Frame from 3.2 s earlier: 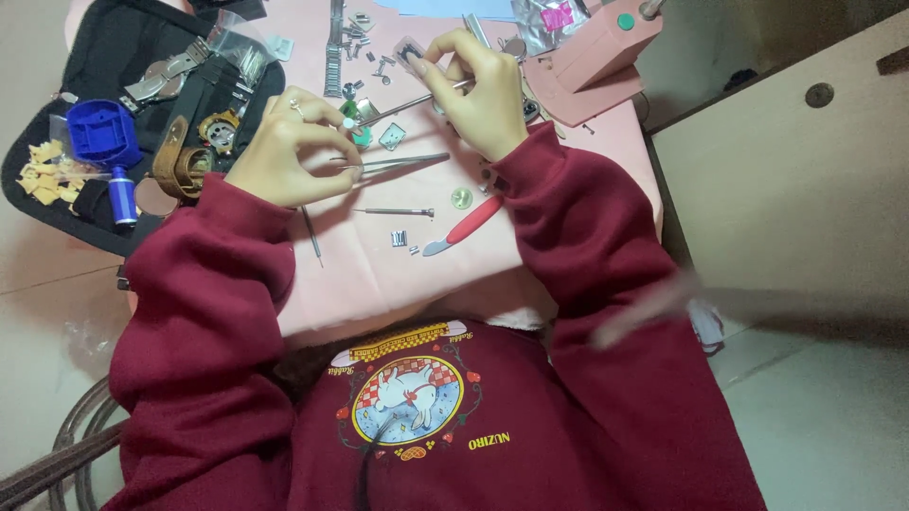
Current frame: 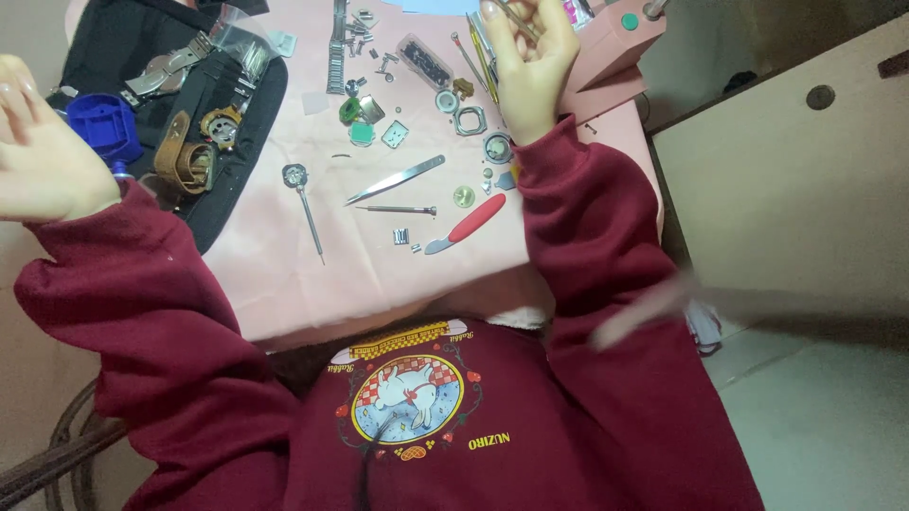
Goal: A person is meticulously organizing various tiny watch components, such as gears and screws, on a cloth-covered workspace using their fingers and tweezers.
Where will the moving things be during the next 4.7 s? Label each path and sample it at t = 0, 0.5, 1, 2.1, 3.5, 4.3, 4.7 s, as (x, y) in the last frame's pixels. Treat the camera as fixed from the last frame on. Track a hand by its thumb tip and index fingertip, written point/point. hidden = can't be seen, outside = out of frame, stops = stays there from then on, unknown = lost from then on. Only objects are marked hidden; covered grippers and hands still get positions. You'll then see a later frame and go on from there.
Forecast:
small watchmaker's hammer with white tip: (514, 17) (521, 23) (614, 142) (666, 139) (664, 138) (656, 137) (653, 137)
red-handled case knife: (467, 226) (467, 226) (467, 226) (467, 226) (467, 226) (467, 226) (490, 224)
short precision screwdriver: (399, 210) (399, 210) (399, 210) (399, 210) (399, 210) (411, 231) (404, 231)
right hand: (489, 4)/(502, 8) (514, 29)/(521, 23) (613, 148)/(616, 157) (652, 149)/(621, 166) (647, 151)/(623, 163) (639, 152)/(619, 165) (639, 148)/(619, 163)

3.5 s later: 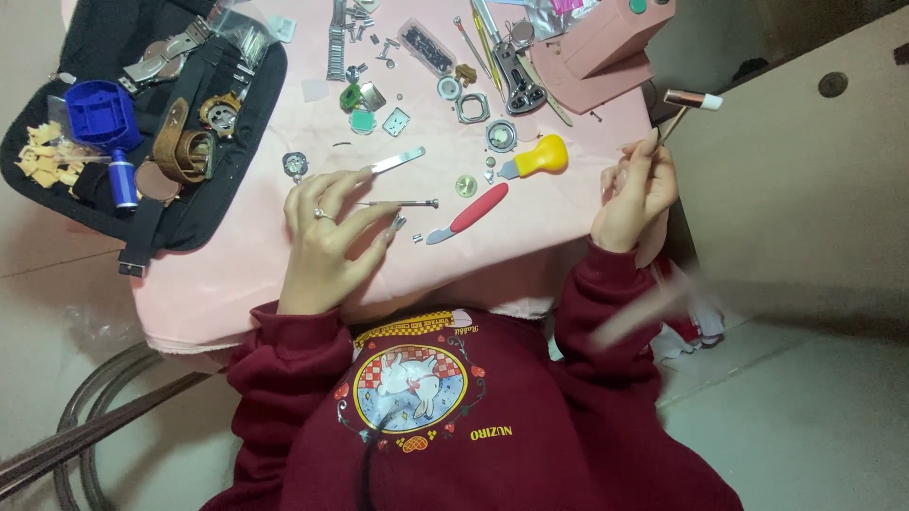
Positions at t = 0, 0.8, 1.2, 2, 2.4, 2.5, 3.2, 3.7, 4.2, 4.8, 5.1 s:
small watchmaker's hammer with white tip: (670, 128) (662, 127) (659, 127) (657, 126) stops
red-handled case knife: (470, 213) (470, 213) (492, 215) (473, 229) stops
short precision screwdriver: (403, 203) (412, 223) stops
dark green watch part: (351, 97) (351, 97) (351, 97) (351, 97) (351, 97) (351, 97) (351, 97) (351, 97) (351, 97) (333, 87) (327, 87)
round teal watch dial: (362, 122) (362, 122) (362, 122) (362, 122) (362, 122) (362, 122) (362, 122) (362, 122) (362, 122) (339, 107) (341, 108)
left hand: (393, 228)/(394, 207) (414, 257)/(417, 238) (474, 283)/(489, 227) (382, 259)/(325, 197) (444, 208)/(425, 133) (449, 213)/(429, 138) (363, 58)/(352, 51) (363, 48)/(374, 45) (341, 92)/(334, 75) (326, 90)/(322, 91) (336, 98)/(332, 82)

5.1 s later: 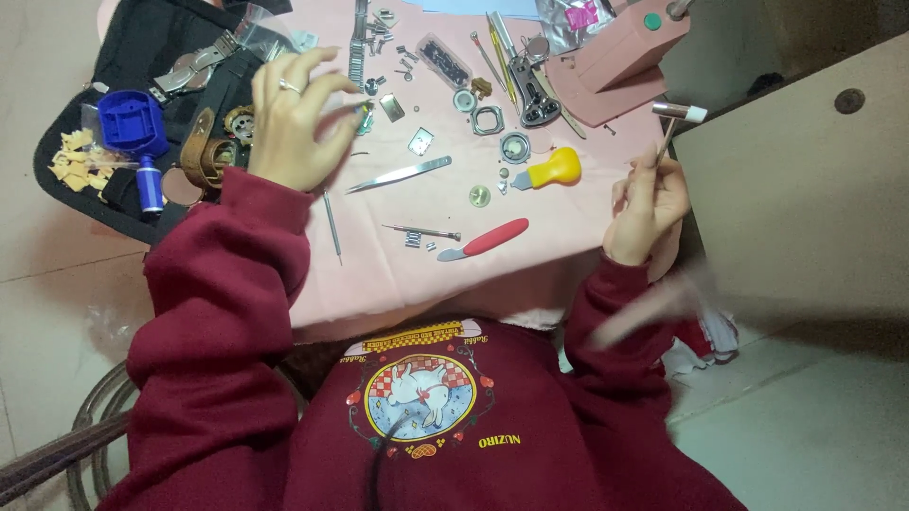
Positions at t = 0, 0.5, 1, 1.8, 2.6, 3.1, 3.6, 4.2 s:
small watchmaker's hammer with white tip: (665, 141) (665, 142) (665, 140) (664, 140) (662, 141) (661, 141) (612, 135) (430, 84)
dark green watch part: (348, 101) (338, 102) (335, 97) (331, 89) stops
left hand: (355, 112)/(352, 96) (354, 102)/(342, 94) (366, 118)/(352, 107) (379, 139)/(383, 135) (359, 112)/(358, 107) (374, 154)/(367, 149) (380, 163)/(374, 164) (382, 164)/(372, 163)
right hand: (651, 154)/(638, 172) (652, 154)/(637, 170) (651, 154)/(637, 171) (651, 153)/(635, 166) (649, 152)/(636, 171) (648, 153)/(636, 169) (610, 142)/(607, 152) (448, 49)/(476, 66)

